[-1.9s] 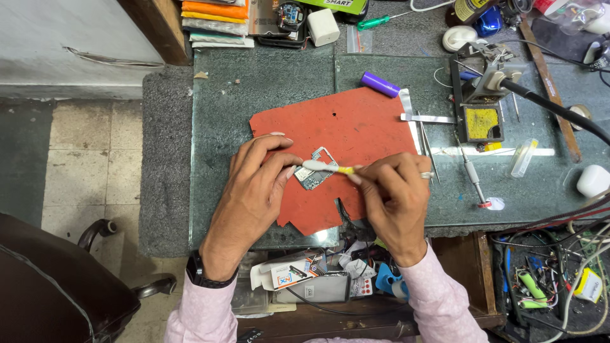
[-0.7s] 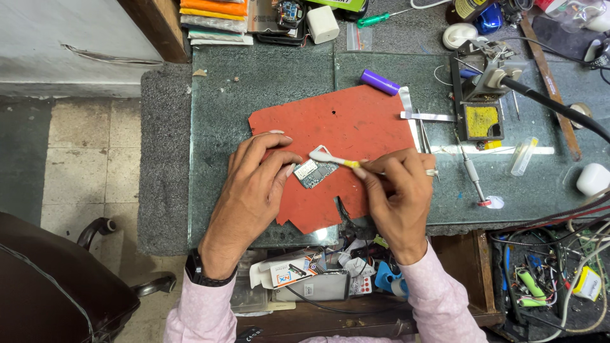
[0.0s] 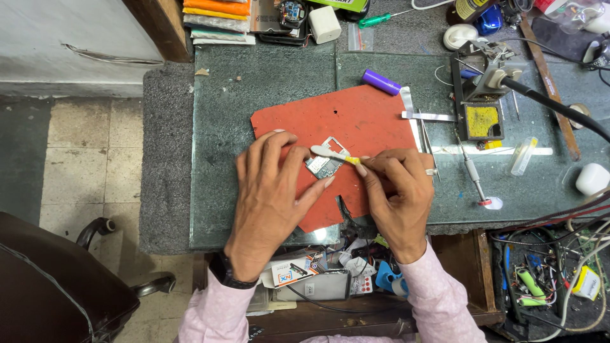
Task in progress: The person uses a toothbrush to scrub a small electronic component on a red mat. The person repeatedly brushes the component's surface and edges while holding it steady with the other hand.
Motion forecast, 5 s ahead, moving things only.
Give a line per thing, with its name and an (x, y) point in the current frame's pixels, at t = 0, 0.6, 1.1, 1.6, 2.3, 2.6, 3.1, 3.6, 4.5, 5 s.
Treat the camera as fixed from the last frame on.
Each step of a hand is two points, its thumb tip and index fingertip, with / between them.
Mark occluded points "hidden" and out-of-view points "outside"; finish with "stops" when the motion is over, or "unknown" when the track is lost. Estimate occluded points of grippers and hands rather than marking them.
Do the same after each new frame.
white and yellow toothbrush: (356, 160) (357, 161) (375, 159) (358, 177) (367, 172) (385, 169) (367, 170) (353, 175) (361, 173) (383, 172)
left hand: (328, 184)/(306, 151) (327, 184)/(306, 158) (318, 181)/(313, 153) (312, 178)/(316, 152) stops
right hand: (363, 167)/(365, 164) (365, 166)/(365, 162) (385, 167)/(386, 159) (369, 180)/(375, 176) (376, 174)/(382, 173) (388, 167)/(394, 164) (374, 170)/(381, 168) (370, 178)/(374, 174) (379, 179)/(386, 175) (385, 172)/(392, 169)

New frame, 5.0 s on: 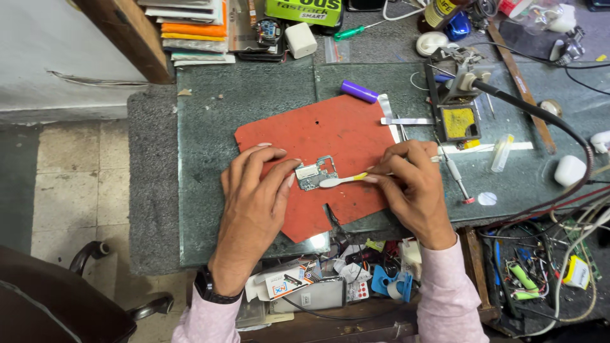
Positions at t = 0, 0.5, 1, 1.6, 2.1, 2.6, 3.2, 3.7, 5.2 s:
white and yellow toothbrush: (363, 176) (351, 177) (362, 173) (357, 170) (362, 171) (348, 176) (351, 176) (355, 178) (361, 168)
left hand: (293, 183)/(296, 164) (292, 182)/(296, 163) (292, 183)/(296, 163) (293, 183)/(295, 164) (294, 182)/(296, 163) (292, 182)/(294, 163) (281, 186)/(296, 162) (275, 193)/(294, 162) (284, 183)/(297, 163)
right hand: (366, 176)/(371, 173) (364, 178)/(370, 172) (369, 173)/(371, 169) (365, 168)/(376, 168) (365, 170)/(373, 169) (350, 174)/(358, 173) (360, 179)/(366, 175) (363, 176)/(366, 174) (368, 168)/(374, 163)

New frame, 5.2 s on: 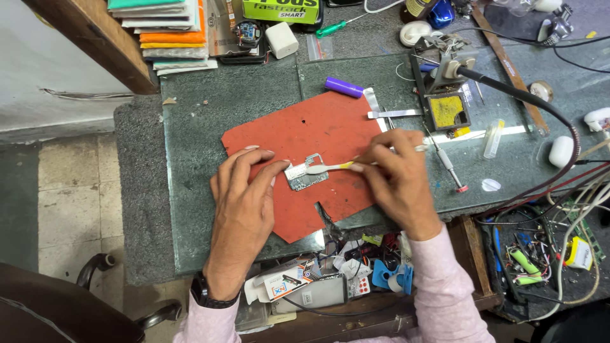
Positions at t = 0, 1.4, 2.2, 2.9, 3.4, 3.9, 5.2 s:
white and yellow toothbrush: (349, 166) (350, 174) (344, 170) (357, 170) (344, 174) (334, 178) (335, 176)
right hand: (356, 165)/(361, 160) (357, 176)/(362, 170) (357, 172)/(365, 167) (362, 170)/(370, 165) (351, 176)/(358, 170) (341, 180)/(346, 175) (347, 177)/(353, 173)

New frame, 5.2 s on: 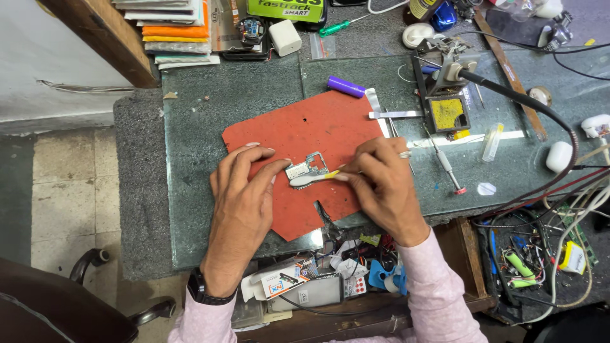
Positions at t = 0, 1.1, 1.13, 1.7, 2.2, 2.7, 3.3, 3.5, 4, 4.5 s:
white and yellow toothbrush: (335, 174) (348, 166) (346, 168) (349, 171) (353, 169) (349, 170) (343, 175) (337, 175) (352, 169) (337, 173)
right hand: (346, 176)/(353, 171) (359, 166)/(367, 164) (358, 169)/(366, 165) (359, 172)/(367, 168) (362, 169)/(367, 165) (359, 170)/(366, 166) (346, 175)/(351, 170) (350, 177)/(356, 173) (355, 166)/(361, 162) (352, 173)/(360, 169)

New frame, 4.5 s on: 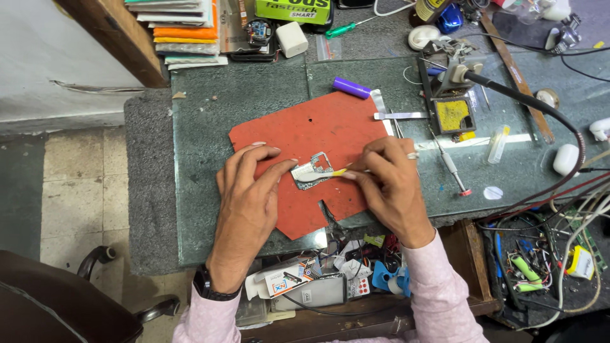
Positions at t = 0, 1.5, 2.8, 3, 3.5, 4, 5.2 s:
white and yellow toothbrush: (341, 172) (338, 174) (348, 175) (340, 180) (343, 177) (351, 170) (357, 171)
right hand: (356, 174)/(365, 169) (345, 174)/(352, 170) (352, 176)/(358, 172) (349, 182)/(360, 179) (356, 180)/(365, 174) (361, 170)/(369, 166) (362, 171)/(368, 167)

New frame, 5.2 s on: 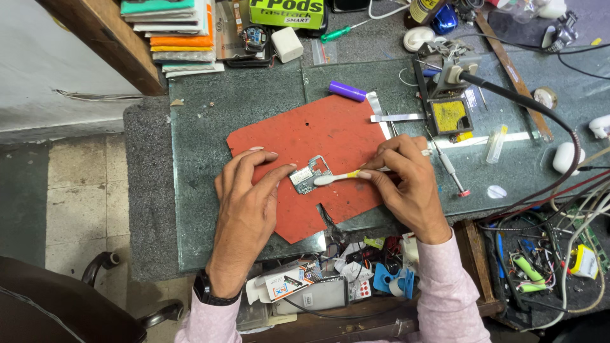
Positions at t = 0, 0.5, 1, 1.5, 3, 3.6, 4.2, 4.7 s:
white and yellow toothbrush: (356, 174) (353, 177) (354, 172) (349, 179) (354, 172) (352, 173) (337, 180) (339, 180)
right hand: (361, 174)/(366, 170) (358, 179)/(364, 173) (364, 174)/(367, 169) (360, 180)/(368, 175) (361, 171)/(368, 167) (360, 171)/(366, 169) (349, 179)/(354, 175) (352, 176)/(355, 174)

